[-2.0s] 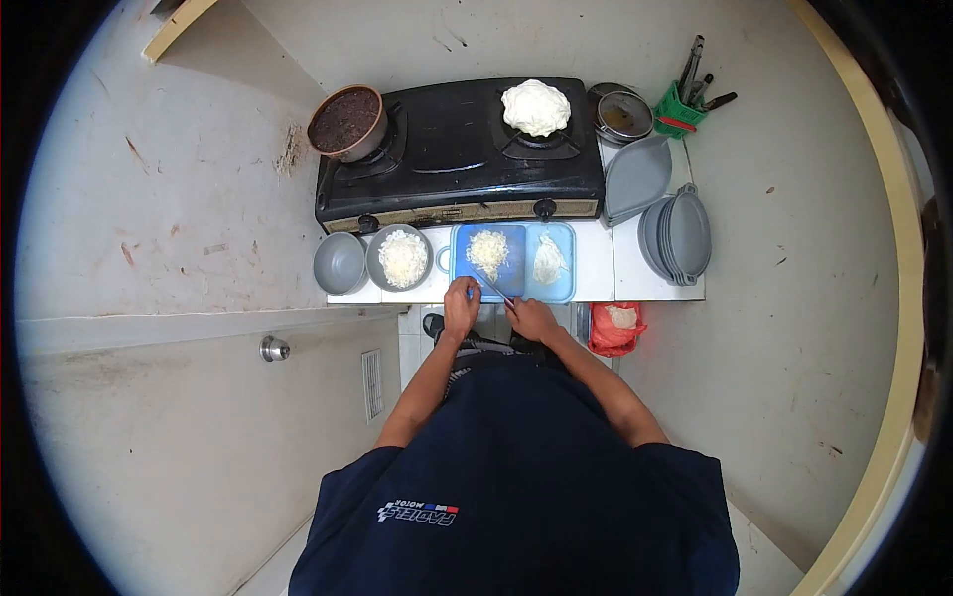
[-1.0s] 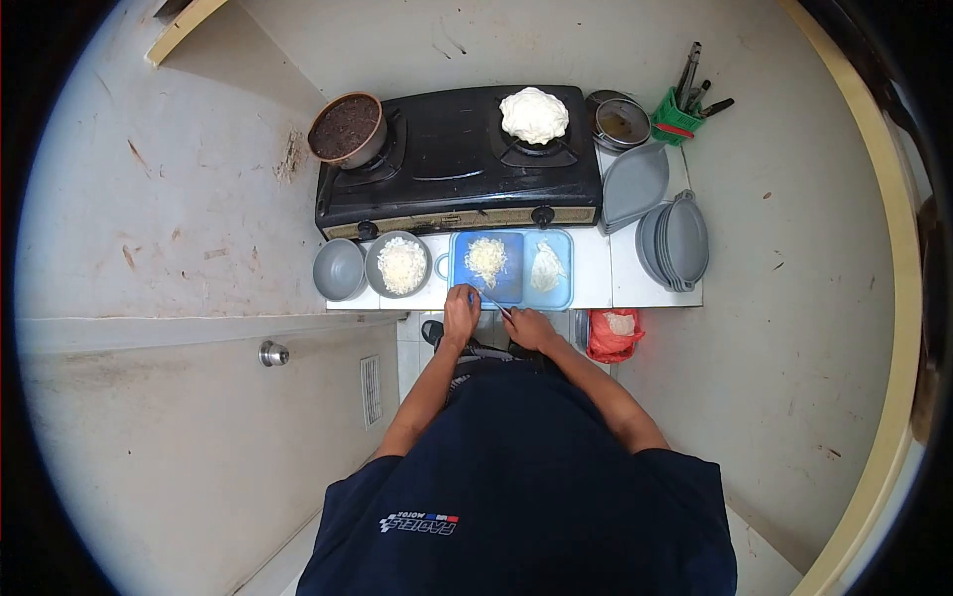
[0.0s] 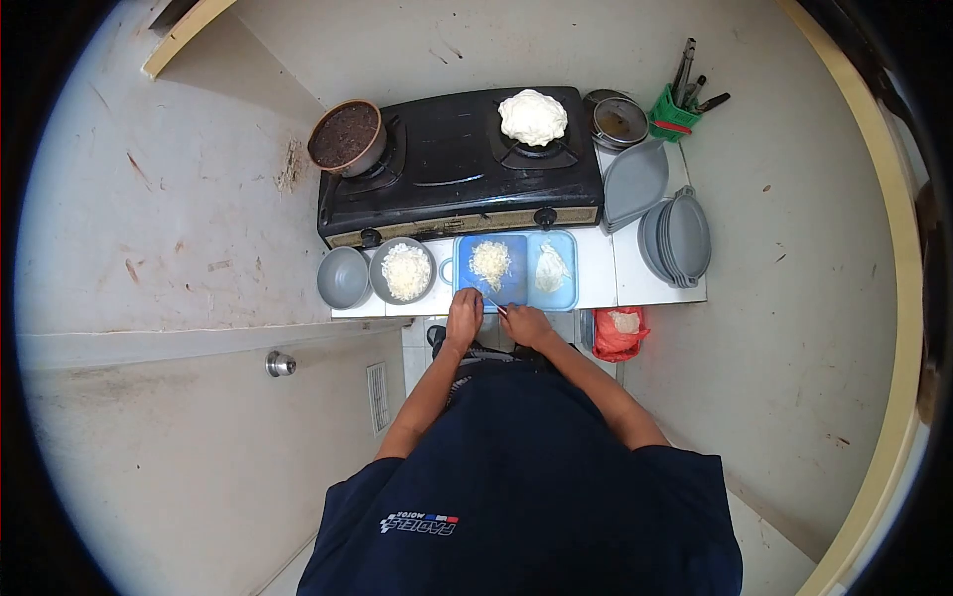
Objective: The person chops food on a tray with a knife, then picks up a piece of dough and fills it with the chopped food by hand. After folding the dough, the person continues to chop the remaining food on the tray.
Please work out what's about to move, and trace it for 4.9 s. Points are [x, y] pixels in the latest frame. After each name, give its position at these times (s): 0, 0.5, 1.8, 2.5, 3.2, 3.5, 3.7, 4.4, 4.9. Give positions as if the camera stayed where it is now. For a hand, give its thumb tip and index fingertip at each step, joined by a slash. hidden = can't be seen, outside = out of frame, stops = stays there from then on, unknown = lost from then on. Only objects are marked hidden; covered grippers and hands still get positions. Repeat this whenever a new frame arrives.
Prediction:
kitchen knife with red handle: [494, 304] [499, 308] [499, 311] [501, 311] [500, 306] [496, 307] [496, 307] [501, 299] [496, 270]
left hand: [477, 299]/[477, 297] [479, 300]/[479, 297] [478, 301]/[478, 296] [479, 301]/[478, 298] [477, 300]/[475, 297] [476, 301]/[475, 297] [474, 304]/[474, 299] [452, 332]/[449, 319] [494, 303]/[492, 266]
right hand: [502, 317]/[512, 315] [503, 322]/[513, 319] [506, 324]/[516, 321] [509, 323]/[519, 318] [508, 321]/[518, 316] [505, 320]/[515, 316] [506, 319]/[517, 316] [510, 311]/[521, 306] [517, 286]/[523, 274]

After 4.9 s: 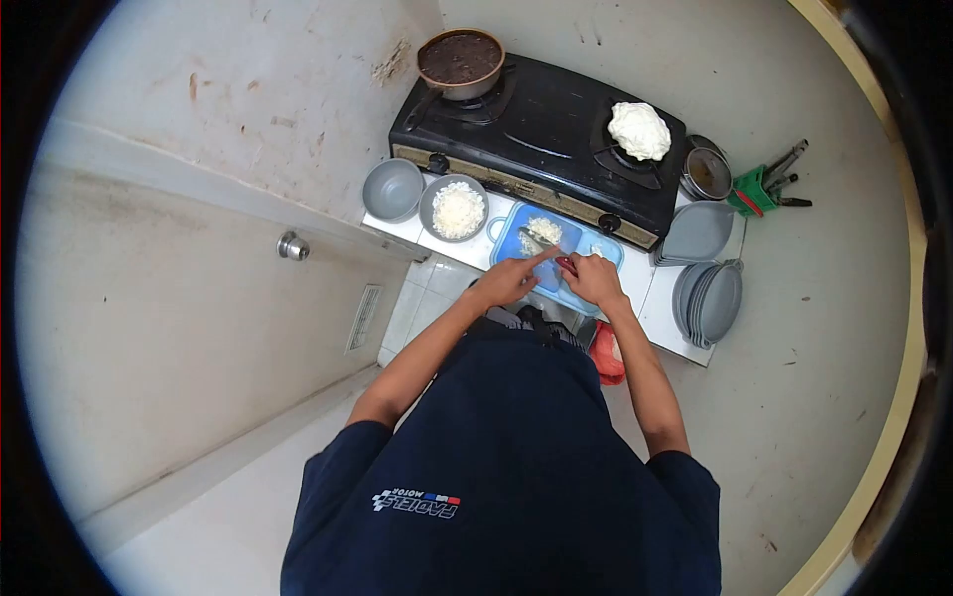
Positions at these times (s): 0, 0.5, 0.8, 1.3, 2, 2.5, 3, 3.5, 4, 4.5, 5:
kitchen knife with red handle: [549, 249] [581, 268] [572, 278] [551, 249] [580, 311] [587, 348] [621, 306] [566, 290] [567, 263] [569, 276] [555, 279]
pale white leaf-like sheet: [599, 253] [599, 253] [599, 253] [599, 253] [599, 253] [587, 281] [593, 265] [520, 238] [538, 251] [537, 263] [528, 263]
left hand: [537, 279]/[552, 244] [523, 260]/[557, 234] [526, 248]/[547, 221] [505, 211]/[515, 213] [584, 258]/[594, 255] [593, 267]/[602, 271] [598, 260]/[596, 260] [521, 235]/[512, 226] [519, 262]/[527, 250] [523, 279]/[530, 265] [521, 262]/[516, 247]
right hand: [563, 272]/[571, 264] [592, 297]/[600, 292] [579, 298]/[589, 298] [556, 257]/[571, 264] [573, 328]/[563, 342] [575, 363]/[558, 373] [604, 317]/[588, 326] [574, 308]/[579, 310] [573, 274]/[579, 273] [574, 288]/[583, 289] [559, 299]/[567, 305]

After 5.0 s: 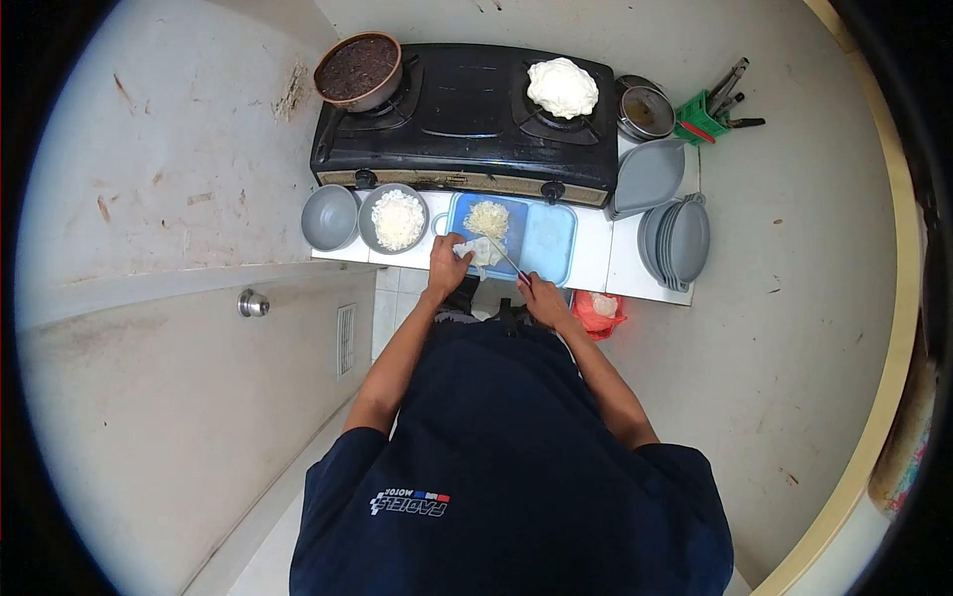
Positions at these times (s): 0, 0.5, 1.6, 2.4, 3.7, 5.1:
kitchen knife with red handle: [511, 262] [494, 269] [490, 272] [483, 261] [506, 273] [530, 223]
left hand: [472, 255]/[463, 242] [464, 257]/[454, 245] [468, 256]/[454, 255] [468, 257]/[457, 252] [467, 255]/[461, 251] [498, 256]/[488, 253]
right hand: [519, 282]/[530, 285] [499, 289]/[512, 289] [493, 290]/[506, 292] [489, 278]/[502, 280] [516, 296]/[528, 295] [507, 259]/[520, 254]

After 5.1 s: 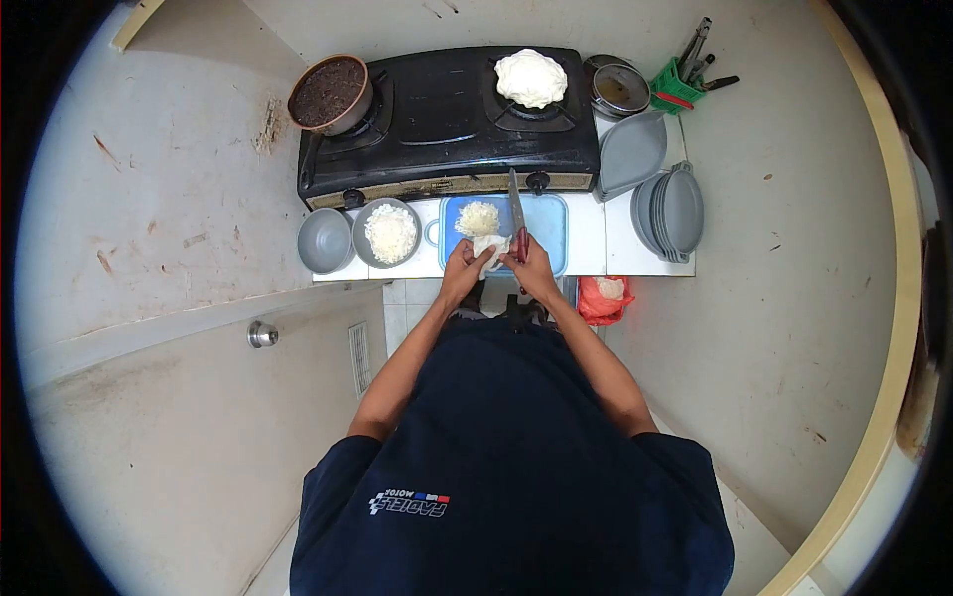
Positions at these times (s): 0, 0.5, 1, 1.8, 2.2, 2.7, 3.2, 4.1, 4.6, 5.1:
kitchen knife with red handle: [518, 216] [510, 211] [515, 208] [527, 205] [553, 219] [548, 229] [567, 241] [554, 225] [489, 252] [489, 270]
pale white leaf-like sheet: [490, 249] [486, 259] [485, 256] [452, 261] [465, 263] [480, 260] [500, 259] [514, 262] [469, 261] [471, 260]
left hand: [492, 254]/[482, 252] [494, 252]/[490, 249] [483, 245]/[486, 245] [443, 247]/[444, 248] [459, 248]/[461, 251] [477, 249]/[479, 249] [502, 255]/[496, 250] [507, 257]/[504, 247] [464, 258]/[457, 255] [464, 258]/[455, 257]
right hand: [501, 256]/[513, 249] [495, 253]/[506, 243] [494, 250]/[510, 245] [504, 238]/[515, 232] [540, 244]/[549, 240] [549, 257]/[555, 248] [554, 263]/[563, 260] [537, 255]/[544, 252] [502, 276]/[513, 274] [500, 287]/[511, 280]

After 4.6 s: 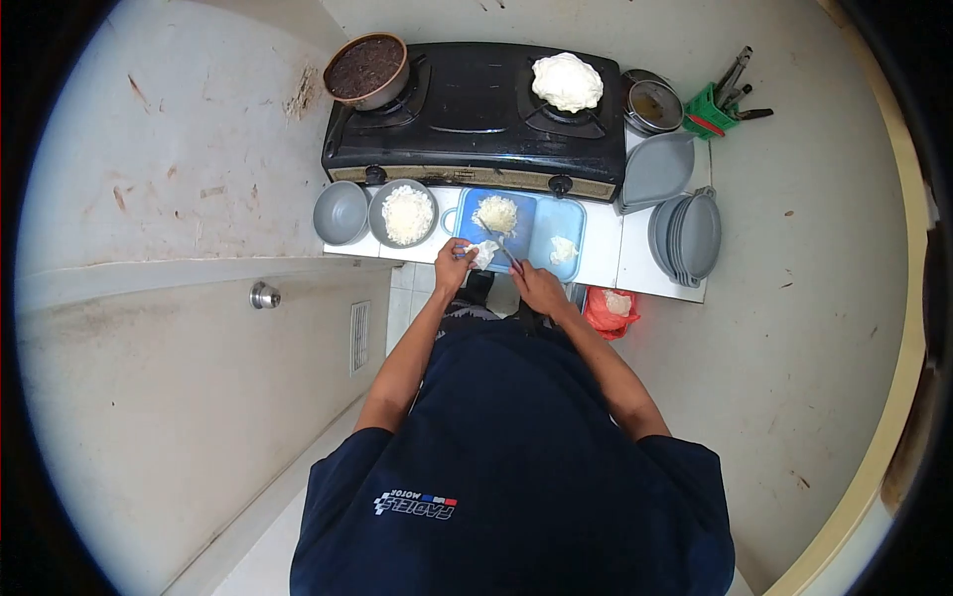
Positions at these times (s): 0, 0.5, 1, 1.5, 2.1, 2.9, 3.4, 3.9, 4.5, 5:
kitchen knife with red handle: [502, 247] [500, 266] [493, 260] [517, 282] [591, 280] [603, 288] [598, 284] [574, 267] [556, 249] [556, 249]
pale white leaf-like sheet: [481, 253] [484, 253] [482, 254] [467, 249] [559, 255] [558, 254] [553, 254] [541, 251] stops
left hand: [476, 250]/[470, 246] [476, 250]/[468, 248] [477, 250]/[468, 249] [463, 242]/[454, 240] [560, 254]/[559, 246] [556, 267]/[557, 237] [539, 245]/[540, 239] [524, 236]/[523, 231] [476, 253]/[473, 249] [486, 253]/[482, 243]
right hand: [512, 273]/[523, 272] [508, 283]/[520, 279] [498, 275]/[513, 273] [521, 297]/[534, 292] [583, 303]/[586, 309] [590, 308]/[591, 312] [589, 305]/[590, 312] [570, 289]/[575, 296] [560, 273]/[570, 272] [557, 275]/[570, 269]

